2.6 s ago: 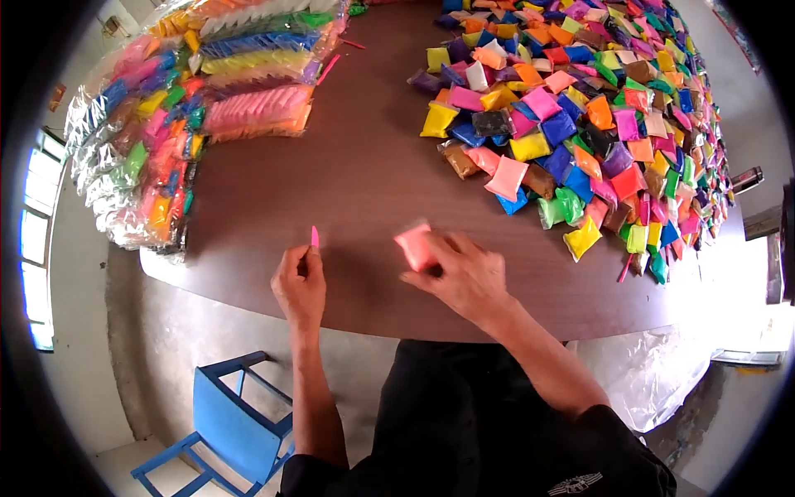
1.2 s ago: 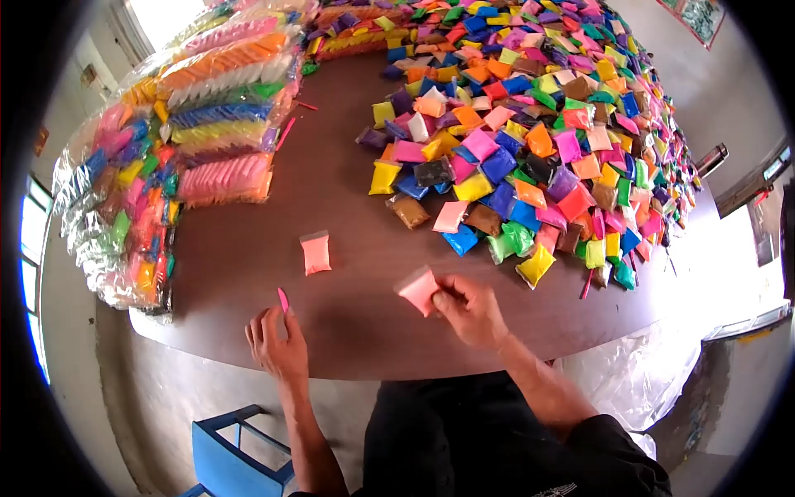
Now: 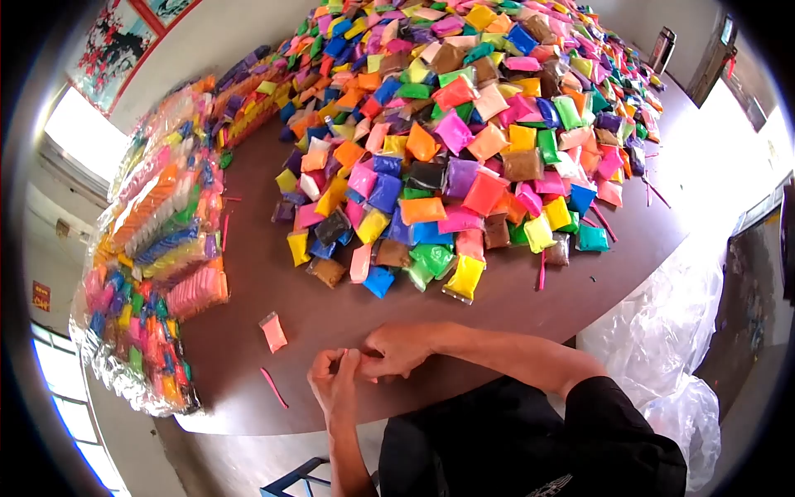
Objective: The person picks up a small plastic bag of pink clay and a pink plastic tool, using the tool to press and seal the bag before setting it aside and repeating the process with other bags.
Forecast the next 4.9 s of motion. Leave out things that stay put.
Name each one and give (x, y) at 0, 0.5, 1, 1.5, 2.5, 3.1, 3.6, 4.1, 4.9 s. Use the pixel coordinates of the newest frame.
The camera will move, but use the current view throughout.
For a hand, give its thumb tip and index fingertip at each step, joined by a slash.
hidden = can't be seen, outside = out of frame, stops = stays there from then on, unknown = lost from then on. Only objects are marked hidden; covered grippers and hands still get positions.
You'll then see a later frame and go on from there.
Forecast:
small bag of pink clay: hidden (349, 327) (351, 325) (347, 323) (366, 336) stops
left hand: (352, 351)/(350, 356) (350, 329)/(347, 318) (338, 331)/(348, 320) (338, 330)/(350, 326) (363, 338)/(370, 337) (366, 338)/(379, 341) (378, 341)/(385, 341) (370, 339)/(382, 340) (368, 337)/(376, 333)
right hand: (365, 369)/(382, 373) (365, 337)/(370, 339) (359, 321)/(363, 339) (363, 326)/(370, 319) (360, 326)/(364, 332) (362, 323)/(364, 329) (364, 323)/(375, 334) (361, 326)/(369, 332) (362, 324)/(366, 326)

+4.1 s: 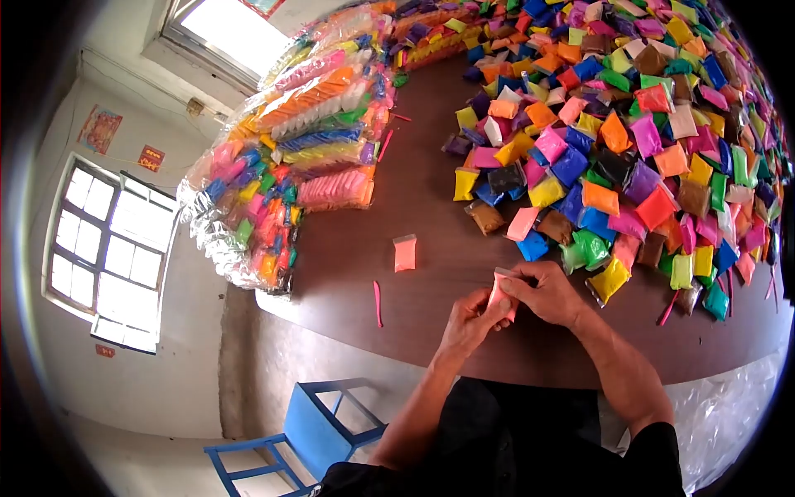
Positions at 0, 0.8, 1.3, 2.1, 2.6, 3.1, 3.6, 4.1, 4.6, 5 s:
small bag of pink clay: (502, 296) (505, 294) (504, 303) (498, 310) (499, 307) (500, 310) (506, 310) (505, 312) (500, 315) (496, 315)
left hand: (505, 298)/(511, 304) (504, 296)/(509, 296) (497, 293)/(500, 294) (485, 292)/(490, 288) (489, 322)/(492, 317) (488, 319)/(492, 314) (490, 322)/(491, 315) (495, 325)/(494, 319) (494, 321)/(490, 319) (488, 320)/(487, 321)
right hand: (502, 282)/(505, 291) (504, 281)/(504, 285) (502, 281)/(502, 289) (497, 302)/(499, 292) (504, 316)/(503, 303) (504, 318)/(506, 315) (512, 315)/(510, 314) (508, 317)/(508, 312) (506, 322)/(507, 318) (500, 323)/(502, 317)

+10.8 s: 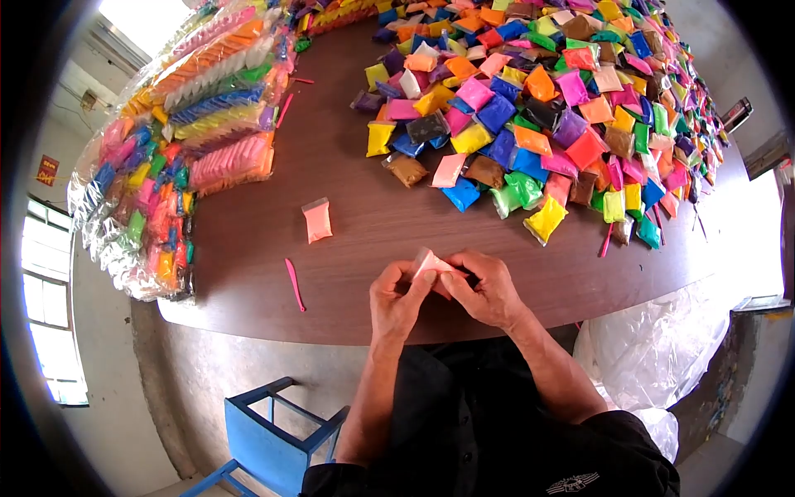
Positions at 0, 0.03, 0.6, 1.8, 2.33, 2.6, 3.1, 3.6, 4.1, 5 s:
small bag of pink clay: (434, 270) (434, 268) (436, 273) (439, 266) (441, 267) (445, 271) (445, 268) (441, 269) (443, 263) (449, 259)
left hand: (429, 272)/(427, 268) (431, 272)/(428, 268) (429, 271)/(427, 273) (434, 269)/(434, 267) (431, 272)/(432, 269) (428, 266)/(430, 260) (436, 273)/(431, 264) (431, 271)/(428, 265) (432, 266)/(431, 264) (444, 263)/(446, 261)
right hand: (446, 277)/(446, 267) (447, 277)/(446, 268) (445, 280)/(442, 268) (449, 276)/(447, 263) (448, 274)/(447, 265) (450, 275)/(449, 268) (452, 275)/(449, 269) (450, 277)/(447, 267) (445, 272)/(442, 264) (460, 267)/(452, 259)

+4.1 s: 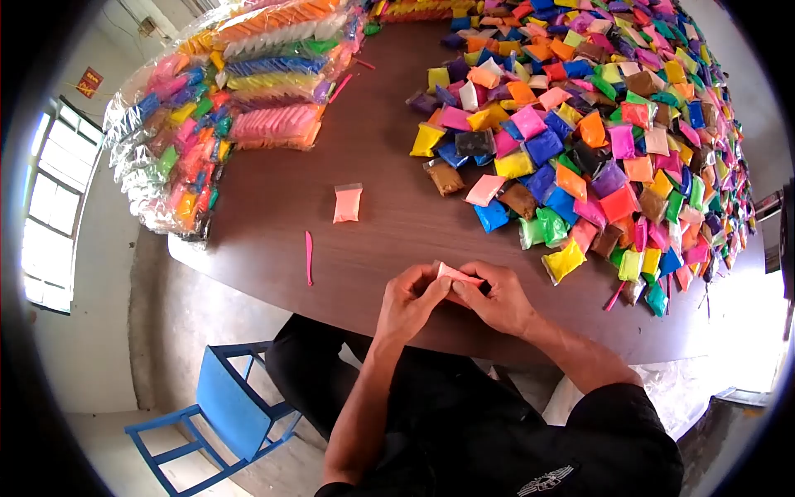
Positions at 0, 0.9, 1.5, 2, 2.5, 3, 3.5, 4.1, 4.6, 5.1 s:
left hand: (446, 277)/(446, 274) (459, 277)/(460, 275) (462, 276)/(462, 267) (463, 283)/(462, 279) (468, 283)/(467, 276) (472, 291)/(468, 280) (466, 290)/(465, 277) (460, 288)/(459, 284) (461, 287)/(459, 280) (461, 287)/(462, 286)
right hand: (457, 286)/(456, 277) (472, 284)/(466, 275) (473, 280)/(465, 269) (476, 273)/(471, 270) (471, 276)/(467, 272) (471, 278)/(469, 274) stops

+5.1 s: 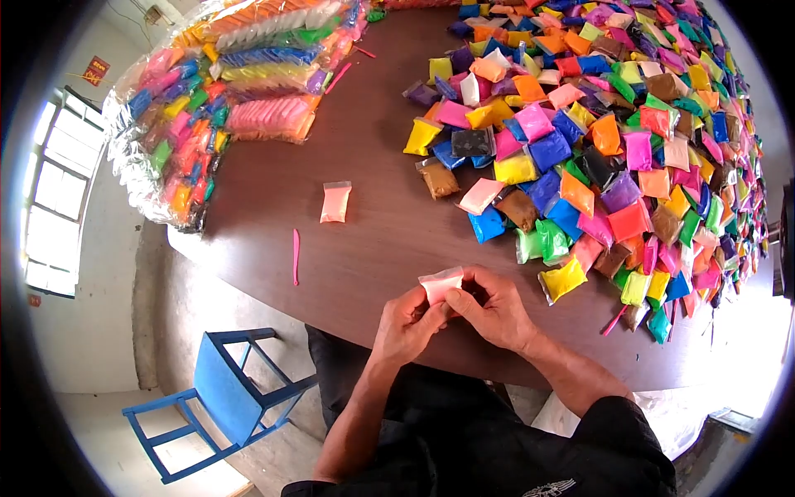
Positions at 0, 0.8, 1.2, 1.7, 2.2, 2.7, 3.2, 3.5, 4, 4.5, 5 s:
small bag of pink clay: (441, 287) (447, 284) (443, 292) (442, 295) (442, 298) (444, 299) (446, 296) (426, 298) (412, 300) (412, 300) hidden
left hand: (445, 303)/(448, 299) (453, 305)/(450, 302) (441, 302)/(446, 296) (435, 296)/(438, 296) (434, 294)/(437, 292) (447, 303)/(444, 298) (447, 306)/(444, 301) (431, 303)/(422, 292) (408, 246)/(400, 226) (418, 245)/(405, 223) (415, 269)/(410, 242)
right hand: (449, 294)/(451, 288) (452, 291)/(455, 287) (449, 299)/(452, 293) (450, 300)/(449, 288) (450, 300)/(451, 293) (452, 293)/(452, 284) (454, 290)/(454, 281) (458, 291)/(460, 269) (459, 290)/(458, 274) (457, 292)/(457, 279) (453, 294)/(452, 282)

